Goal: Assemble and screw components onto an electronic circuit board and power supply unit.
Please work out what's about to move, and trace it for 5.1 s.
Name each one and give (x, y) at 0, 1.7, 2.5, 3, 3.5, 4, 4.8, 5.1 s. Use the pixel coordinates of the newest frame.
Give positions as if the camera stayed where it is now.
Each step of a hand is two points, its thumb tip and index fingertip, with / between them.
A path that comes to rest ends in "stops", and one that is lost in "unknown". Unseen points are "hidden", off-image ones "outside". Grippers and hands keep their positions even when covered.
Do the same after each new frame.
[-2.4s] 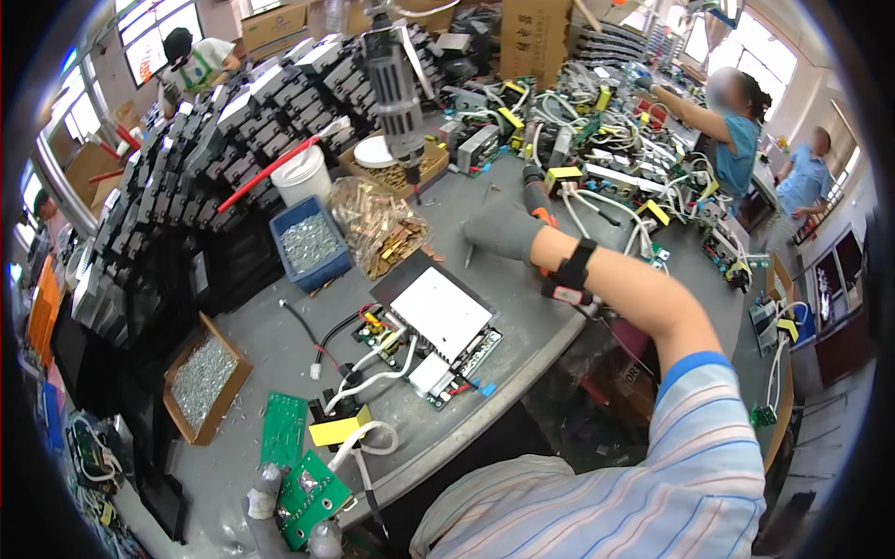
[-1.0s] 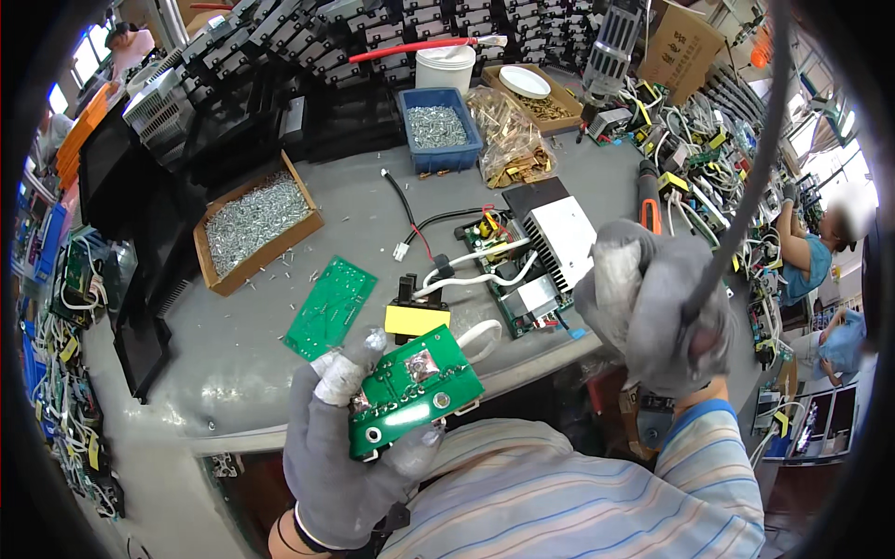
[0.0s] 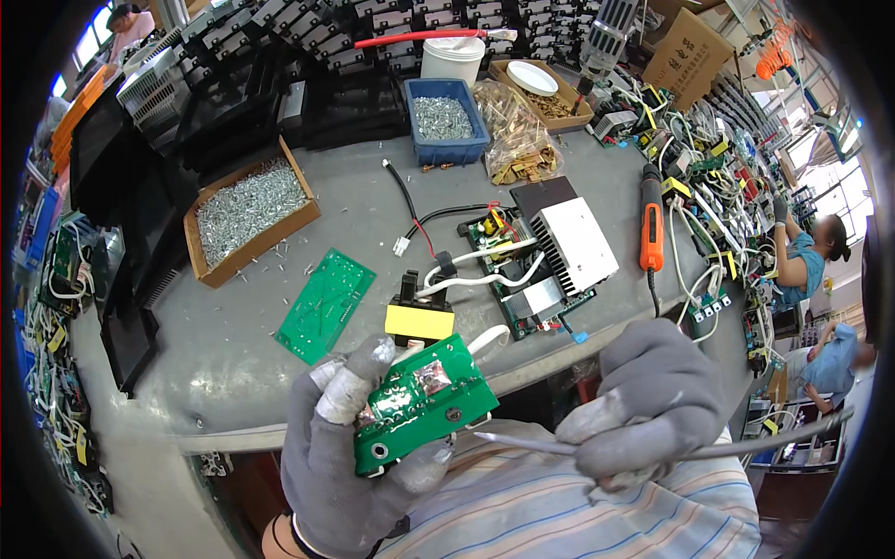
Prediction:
small green circuit board with two solder pads: (424, 404) (418, 417) (407, 421) (404, 428) (421, 403) (420, 405) (405, 381) (400, 373)
thin metal rod tool: (657, 450) (595, 206) stops
left hand: (452, 445)/(369, 350) (461, 452)/(365, 349) (466, 457)/(371, 348) (473, 454)/(379, 352) (466, 443)/(382, 345) (477, 454)/(379, 344) (424, 374)/(375, 290) (423, 390)/(364, 309)
right hand: (586, 460)/(566, 448) (479, 409)/(443, 380) (459, 424)/(429, 371) (463, 422)/(419, 415) (475, 399)/(469, 382) (464, 407)/(468, 390) (629, 218)/(620, 191) (600, 173)/(595, 166)

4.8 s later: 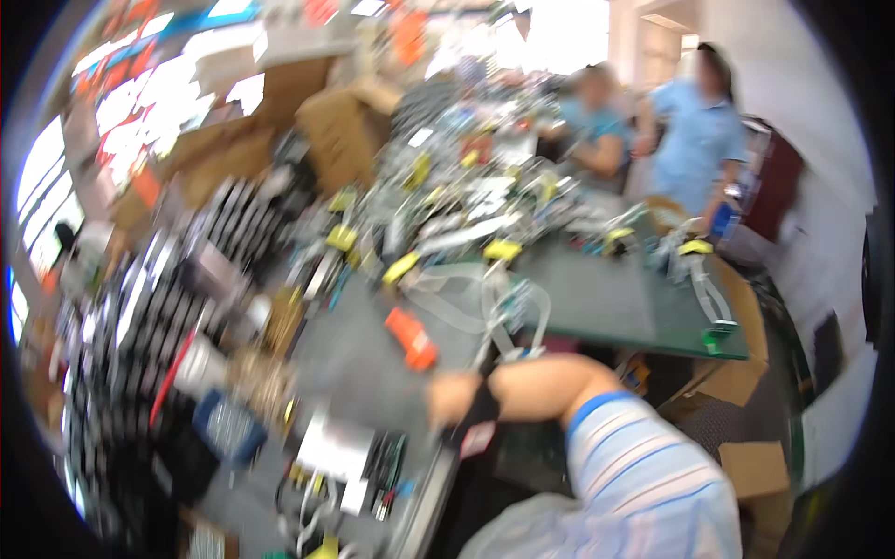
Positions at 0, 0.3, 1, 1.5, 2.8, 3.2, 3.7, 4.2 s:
thin metal rod tool: (354, 375) (354, 375) (354, 375) (354, 375) (354, 375) (354, 375) (354, 375) (387, 354)
left hand: outside outside outside outside outside outside/(289, 553) outside outside
right hand: (326, 422)/(306, 411) (339, 342)/(336, 337) (331, 392)/(329, 386) (318, 364)/(309, 360) outside outside (346, 418)/(332, 395) (369, 317)/(364, 317)

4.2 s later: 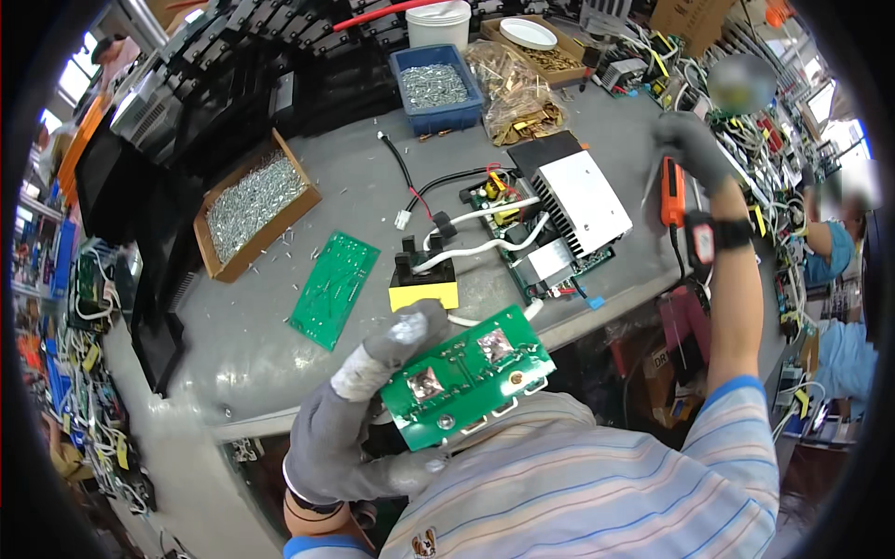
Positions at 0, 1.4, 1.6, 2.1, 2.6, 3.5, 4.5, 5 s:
small green circuit board with two solder pads: (466, 377) (495, 398) (493, 403) (503, 396) (490, 393) (484, 376) (477, 387) (437, 328)
yellow transformer with white leads: (424, 291) (424, 291) (424, 291) (424, 291) (424, 291) (424, 291) (424, 291) (427, 268)
thin metal rod tool: (652, 179) (559, 520) (507, 550) outside (597, 244) (600, 159) stops
brass screw: (516, 377) (534, 397) (532, 403) (539, 394) (538, 385) (536, 371) (532, 386) (486, 352)
brass screw: hidden hidden hidden hidden hidden hidden (472, 426) (396, 359)
left hand: (451, 474)/(403, 327) (473, 458)/(460, 356) (482, 463)/(469, 364) (489, 452)/(474, 351) (476, 466)/(444, 352) (473, 451)/(422, 326) (476, 477)/(424, 327) (403, 428)/(330, 173)
right hand: (662, 139)/(657, 133) (584, 490)/(621, 417) (554, 533)/(582, 464) (521, 529)/(557, 477) (686, 134)/(680, 125) (686, 94)/(666, 91) (528, 366)/(503, 331) (524, 304)/(468, 303)

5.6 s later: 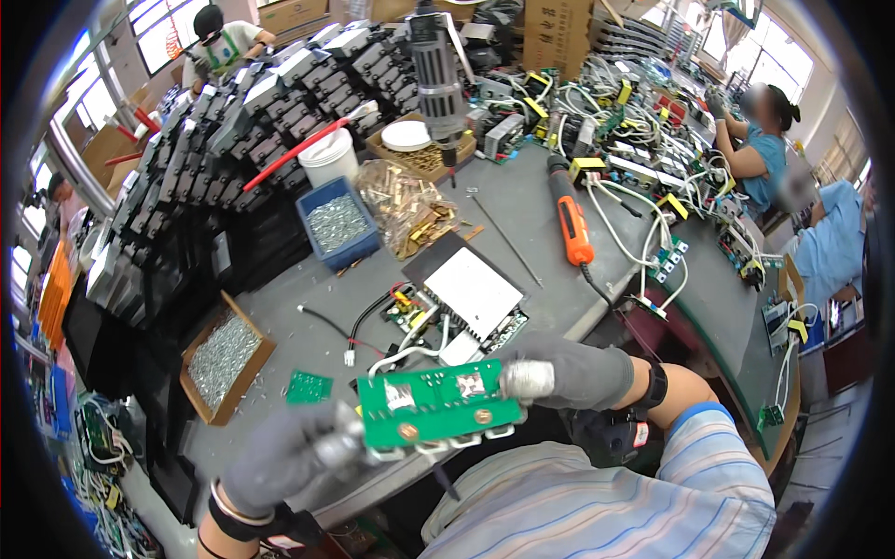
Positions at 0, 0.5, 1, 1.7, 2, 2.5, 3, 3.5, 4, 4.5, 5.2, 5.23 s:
small green circuit board with two solder pads: (441, 404) (497, 260) (514, 253) (515, 256) (511, 255) (508, 254) stops
yellow transformer with white leads: (382, 365) (398, 345) (419, 354) (431, 363) stops
silver pneumatic screwdriver: (438, 77) (438, 77) (438, 77) (438, 77) (438, 77) (438, 77) (423, 62) (608, 133) (581, 155) (575, 155) (570, 166) (570, 167)
brass screw: (484, 416) (504, 293) (514, 288) (525, 282) (529, 280) (525, 272) stops
brass screw: (408, 432) (468, 259) (477, 260) (488, 261) stops
left hand: (365, 442)/(371, 449) (454, 229)/(426, 248) (482, 236)/(445, 258) (476, 256)/(489, 220) (476, 268)/(488, 231) (478, 263)/(485, 228) (479, 267)/(478, 230) (475, 273)/(481, 229) stops
right hand: (494, 380)/(476, 399) (517, 304)/(517, 324) (549, 284)/(544, 311) (546, 282)/(550, 311) (546, 281)/(558, 313) (543, 240)/(558, 230) (412, 71)/(431, 35) (647, 120)/(596, 75) (635, 151)/(587, 113) (628, 158)/(579, 112) (618, 176)/(564, 111) (617, 176)/(563, 111)

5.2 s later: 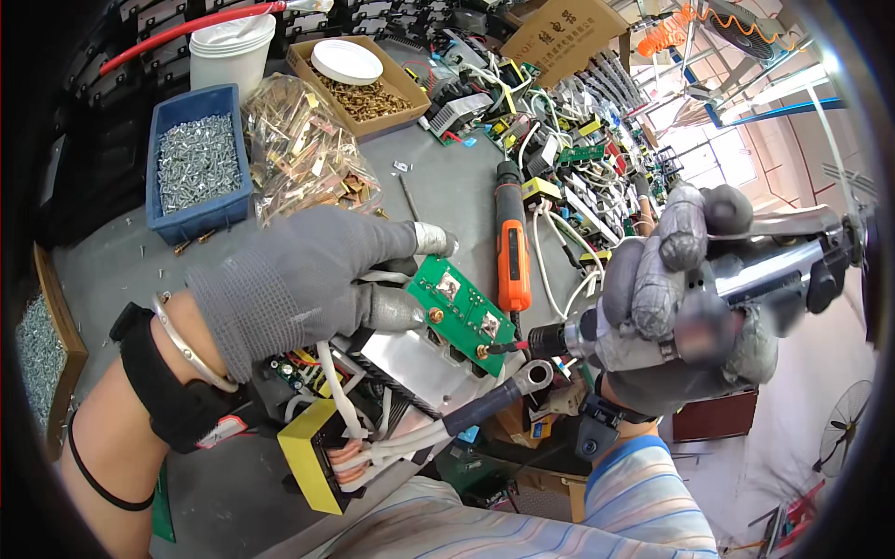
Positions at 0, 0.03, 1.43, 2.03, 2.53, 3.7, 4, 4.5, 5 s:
small green circuit board with two solder pads: (461, 313) (461, 314) (463, 315) (464, 316) (466, 319) (465, 318) (456, 306) (465, 382) (467, 368)
flat green rectangular circuit board: (162, 510) (162, 510) (162, 510) (162, 510) (162, 510) (162, 510) (162, 510) (162, 510) (140, 460)
power supply board with aluminium heatsink: (406, 375) (406, 375) (406, 375) (406, 375) (406, 375) (406, 375) (393, 348) (371, 424) (454, 464)
yellow transformer with white leads: (323, 454) (323, 454) (323, 454) (323, 454) (323, 454) (323, 454) (306, 448) (225, 406) (242, 421)
silver pneumatic screwdriver: (720, 293) (721, 298) (738, 331) (765, 311) (748, 222) (737, 183) (790, 217) (729, 209) (774, 235)
brass screw: (482, 351) (482, 352) (483, 350) (483, 352) (483, 356) (484, 357) (479, 349) (472, 373) (462, 404)
brass screw: (435, 316) (435, 317) (438, 312) (436, 312) (436, 315) (438, 312) (431, 302) (436, 317) (442, 336)
left hand: (410, 325)/(433, 247) (410, 325)/(431, 248) (406, 313)/(434, 240) (417, 319)/(435, 246) (416, 318)/(434, 247) (368, 326)/(343, 271) (439, 438)/(429, 413) (158, 323)/(188, 303) (142, 461)/(98, 423)
right hand: (749, 334)/(713, 188) (751, 336)/(715, 188) (750, 355)/(718, 190) (751, 341)/(703, 197) (760, 268)/(698, 124) (710, 228)/(648, 104) (694, 193)/(642, 81) (662, 188)/(597, 115) (648, 189)/(622, 107)

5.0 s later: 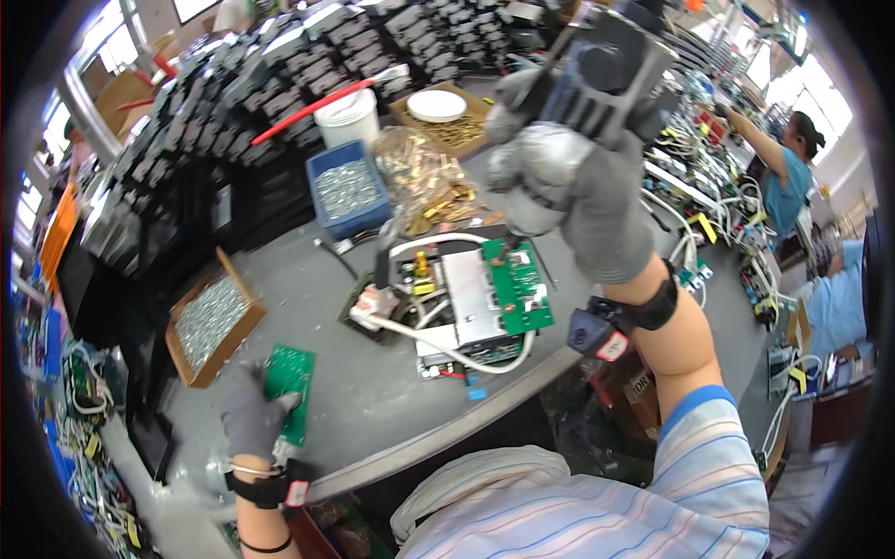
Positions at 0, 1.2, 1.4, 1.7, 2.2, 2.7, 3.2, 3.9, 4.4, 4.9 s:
flat green rectangular circuit board: (288, 391) (463, 287) (463, 285) (468, 288) (469, 290) (468, 290) (468, 288) (466, 289) (468, 288) (474, 289)
silver pneumatic screwdriver: (587, 105) (571, 105) (572, 107) (563, 111) (567, 115) (555, 113) (558, 122) (638, 158) (640, 175) (623, 183)
left hand: (289, 397)/(257, 369) (440, 270)/(404, 220) (445, 270)/(405, 224) (448, 273)/(407, 236) stops
right hand: (518, 129)/(511, 95) (507, 133)/(512, 130) (506, 137)/(511, 133) (506, 140)/(507, 133) (507, 137)/(506, 124) (506, 132)/(499, 113) (514, 126)/(501, 105) (657, 149)/(553, 117) (663, 176)/(579, 145) (619, 176)/(551, 159)

